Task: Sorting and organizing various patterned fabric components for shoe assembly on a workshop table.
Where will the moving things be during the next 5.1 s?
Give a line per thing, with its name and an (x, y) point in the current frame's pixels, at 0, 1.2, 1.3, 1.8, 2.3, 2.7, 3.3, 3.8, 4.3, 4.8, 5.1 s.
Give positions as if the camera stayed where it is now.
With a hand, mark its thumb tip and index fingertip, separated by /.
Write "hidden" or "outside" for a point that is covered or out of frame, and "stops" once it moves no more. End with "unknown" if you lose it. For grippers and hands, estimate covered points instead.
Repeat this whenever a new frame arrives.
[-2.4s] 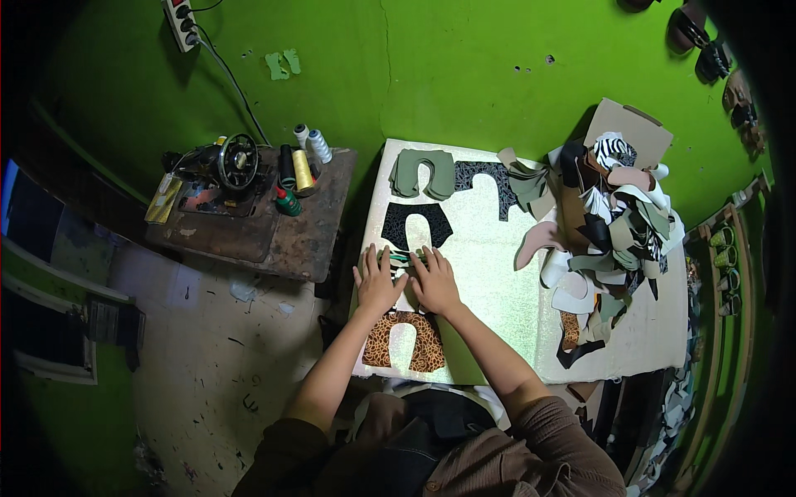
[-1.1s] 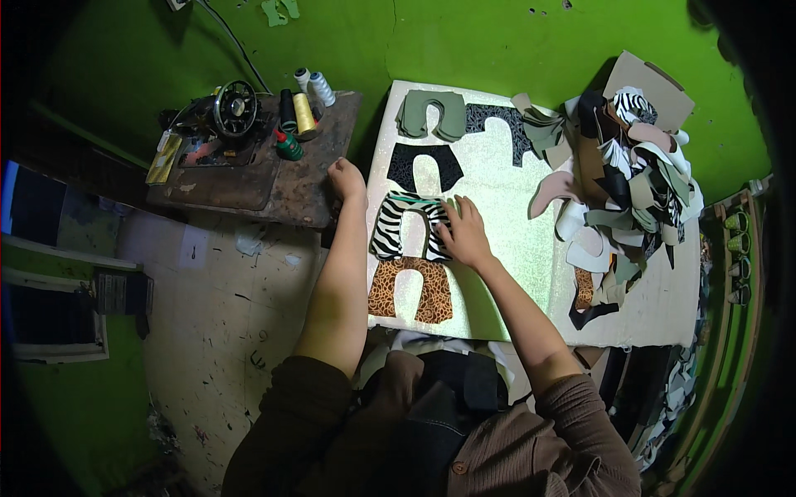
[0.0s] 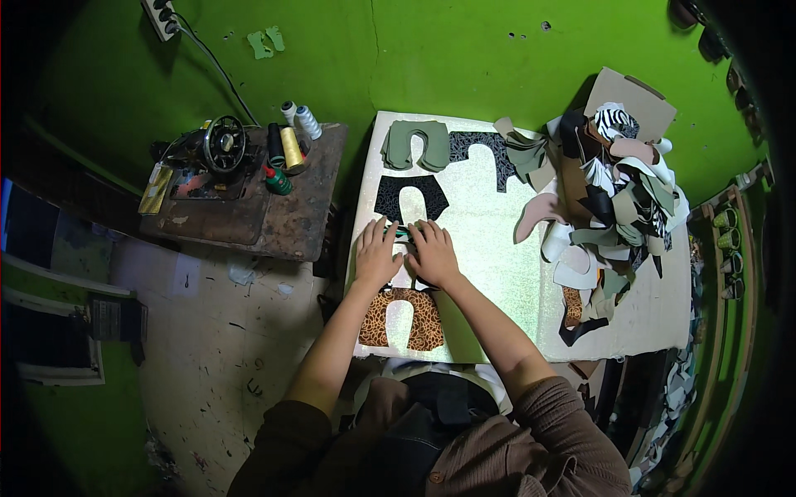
zebra-print fabric piece with white backing: (575, 267) (575, 267) (575, 267) (575, 267) (574, 277) (590, 269) (564, 250) (481, 249) (404, 251) stops
left hand: (398, 254)/(393, 222) (429, 235)/(424, 216) (452, 236)/(449, 220) (537, 266)/(534, 252) (561, 287)/(564, 271) (578, 272)/(570, 271) (531, 254)/(531, 255) (448, 262)/(443, 256) (380, 258)/(369, 246) (382, 250)/(371, 237) (395, 255)/(370, 230)
right hand: (412, 255)/(414, 224) (453, 241)/(456, 226) (473, 242)/(477, 227) (547, 271)/(545, 260) (575, 285)/(572, 272) (587, 276)/(586, 268) (578, 259)/(574, 254) (500, 260)/(500, 243) (437, 262)/(433, 243) (435, 258)/(433, 240) (425, 260)/(435, 234)

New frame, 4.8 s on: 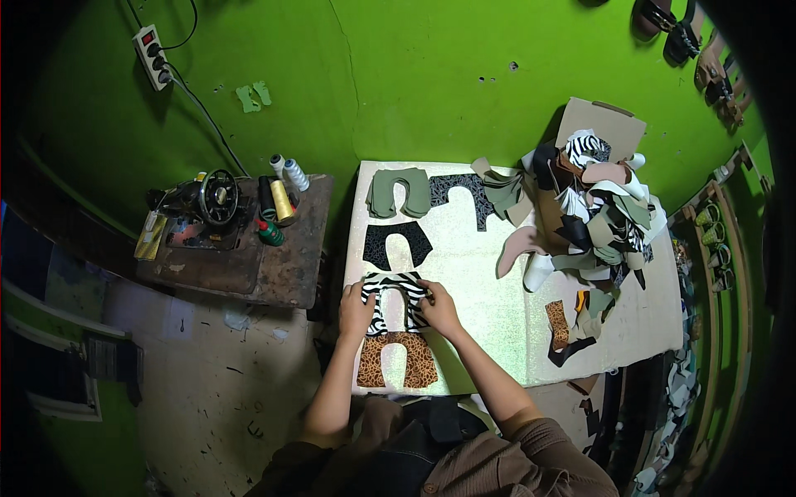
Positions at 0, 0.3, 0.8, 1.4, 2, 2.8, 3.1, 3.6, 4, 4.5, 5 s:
bunch of olive and khaki fabric pieces: (577, 261) (577, 261) (577, 261) (577, 261) (577, 261) (599, 227) (616, 235) (575, 295) (566, 304) stops
left hand: (372, 295)/(361, 283) (384, 299)/(359, 277) (377, 306)/(360, 280) (459, 312)/(450, 289) (572, 285)/(568, 263) (596, 259)/(600, 231) (600, 229)/(599, 232) (589, 292)/(574, 259) (588, 303)/(575, 269) (579, 300)/(567, 275) (584, 305)/(582, 277)
right hand: (423, 299)/(420, 282) (413, 301)/(421, 276) (403, 310)/(417, 283) (476, 303)/(479, 288) (580, 294)/(578, 281) (617, 249)/(619, 233) (650, 263)/(656, 248) (604, 292)/(607, 268) (588, 297)/(583, 273) stops

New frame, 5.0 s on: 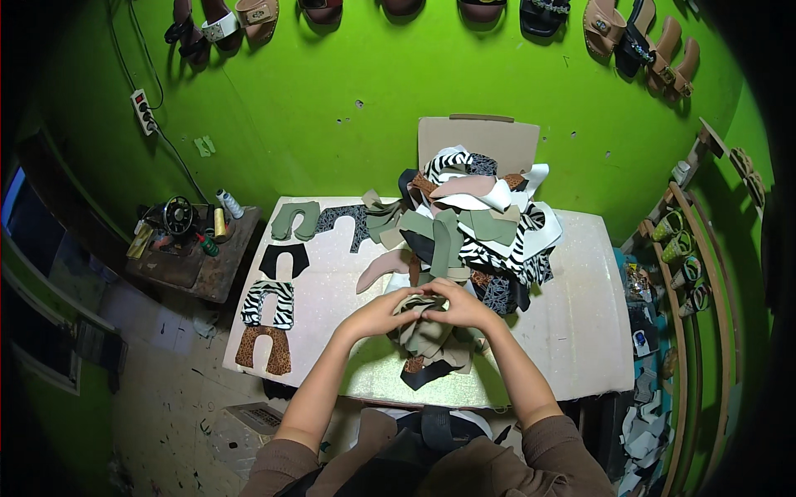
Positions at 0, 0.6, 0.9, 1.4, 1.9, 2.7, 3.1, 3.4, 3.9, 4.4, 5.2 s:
olive green U-shaped fabric piece: hidden (416, 284) (396, 287) (334, 260) (298, 216) stops
small bunch of olive green fabric pieces: (384, 219) (384, 219) (384, 219) (384, 219) (384, 219) (384, 219) (384, 219) (383, 221) (370, 250) (388, 301) (378, 307)
left hand: (418, 319)/(423, 291) (399, 283)/(395, 276) (378, 274)/(384, 277) (318, 261)/(330, 262) (283, 219)/(289, 222) (301, 232)/(299, 222) (351, 237)/(353, 226) (375, 233)/(376, 218) (366, 264)/(369, 238) (380, 323)/(380, 290) (362, 295)/(368, 300)
right hand: (427, 313)/(421, 291) (416, 293)/(417, 287) (419, 281)/(410, 266) (364, 265)/(359, 265) (327, 227)/(330, 218) (318, 238)/(316, 228) (379, 239)/(381, 223) (402, 224)/(400, 210) (379, 262)/(380, 243) (399, 307)/(391, 285) (393, 297)/(391, 285)

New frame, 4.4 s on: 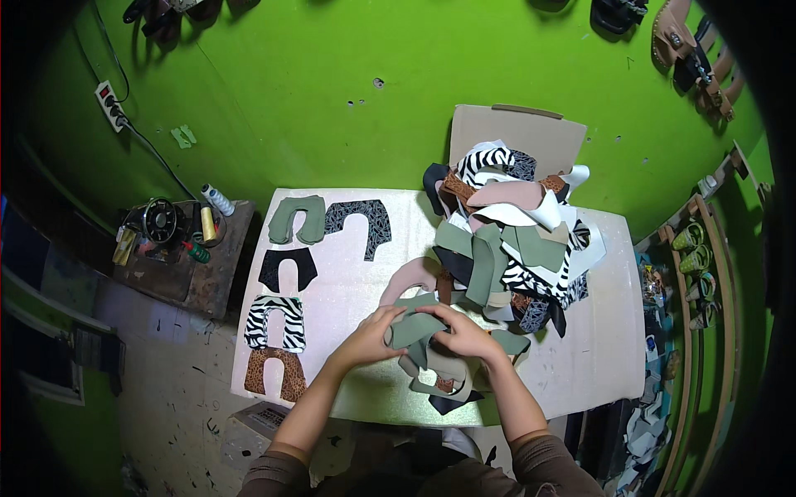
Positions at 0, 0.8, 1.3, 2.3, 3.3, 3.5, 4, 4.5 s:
small bunch of olive green fabric pieces: (417, 328) (407, 337) (414, 339) (415, 337) (414, 318) (408, 329) (402, 343) (390, 348)
olive green U-shaped fabric piece: hidden (392, 334) (385, 323) (373, 326) (368, 329) (374, 333) (383, 328) (379, 333)
left hand: (406, 348)/(403, 310) (388, 324)/(392, 324) (378, 313)/(392, 313) (371, 324)/(364, 312) (367, 324)/(363, 313) (376, 331)/(371, 318) (388, 340)/(379, 333) (380, 345)/(368, 313)
right hand: (431, 335)/(419, 309) (424, 325)/(419, 308) (401, 332)/(406, 306) (399, 327)/(403, 314) (426, 309)/(425, 292) (403, 312)/(404, 303) (387, 319)/(384, 312) (392, 331)/(377, 319)

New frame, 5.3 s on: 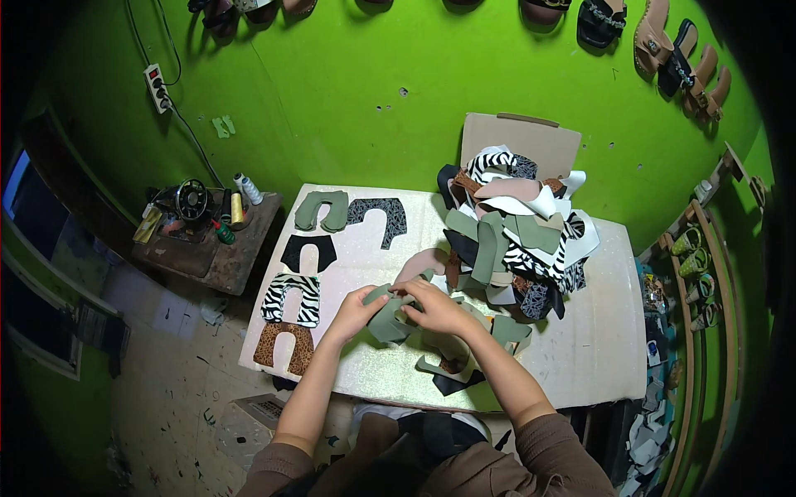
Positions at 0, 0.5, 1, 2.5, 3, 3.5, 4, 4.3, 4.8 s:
olive green U-shaped fabric piece: (387, 313) (367, 298) (389, 300) (395, 300) (376, 303) (331, 260) (324, 200) stops
left hand: (388, 297)/(391, 297) (356, 278)/(367, 276) (374, 274)/(395, 280) (387, 283)/(406, 287) (368, 287)/(372, 297) (307, 253)/(320, 256) (301, 211)/(305, 209) (312, 221)/(309, 209) (325, 218)/(324, 202)
right hand: (406, 310)/(396, 291) (429, 304)/(428, 296) (398, 303)/(399, 297) (412, 278)/(412, 276) (392, 312)/(400, 302) (363, 261)/(359, 259) (347, 213)/(347, 208) (351, 224)/(359, 214) (332, 215)/(341, 197)

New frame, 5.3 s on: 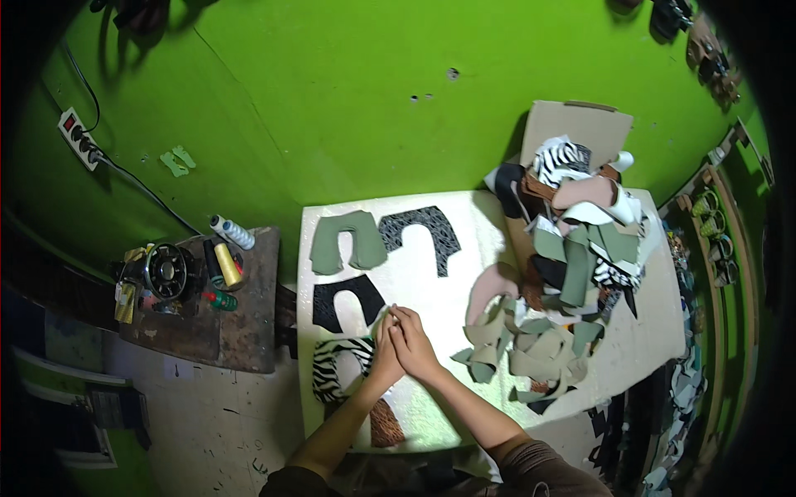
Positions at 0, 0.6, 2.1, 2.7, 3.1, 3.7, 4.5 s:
small bunch of olive green fabric pieces: (488, 340) (497, 342) (484, 328) (480, 335) (476, 331) (497, 396) (497, 396)
olive green fabric piece: hidden (482, 337) (455, 350) (395, 348) (389, 352) (393, 348) (401, 352)
olive green fabric piece: hidden hidden hidden hidden (468, 318) (440, 400) (430, 384)
left hand: (414, 337)/(400, 311) (470, 351)/(477, 334) (442, 378)/(448, 352) (389, 337)/(399, 334) (380, 335)/(399, 341) (389, 331)/(410, 334) (393, 338)/(409, 340)
right hand: (393, 329)/(394, 308) (504, 354)/(501, 334) (475, 336)/(473, 331) (488, 310)/(489, 294) (482, 312)/(479, 290) (436, 366)/(433, 356) (434, 394)/(439, 380)

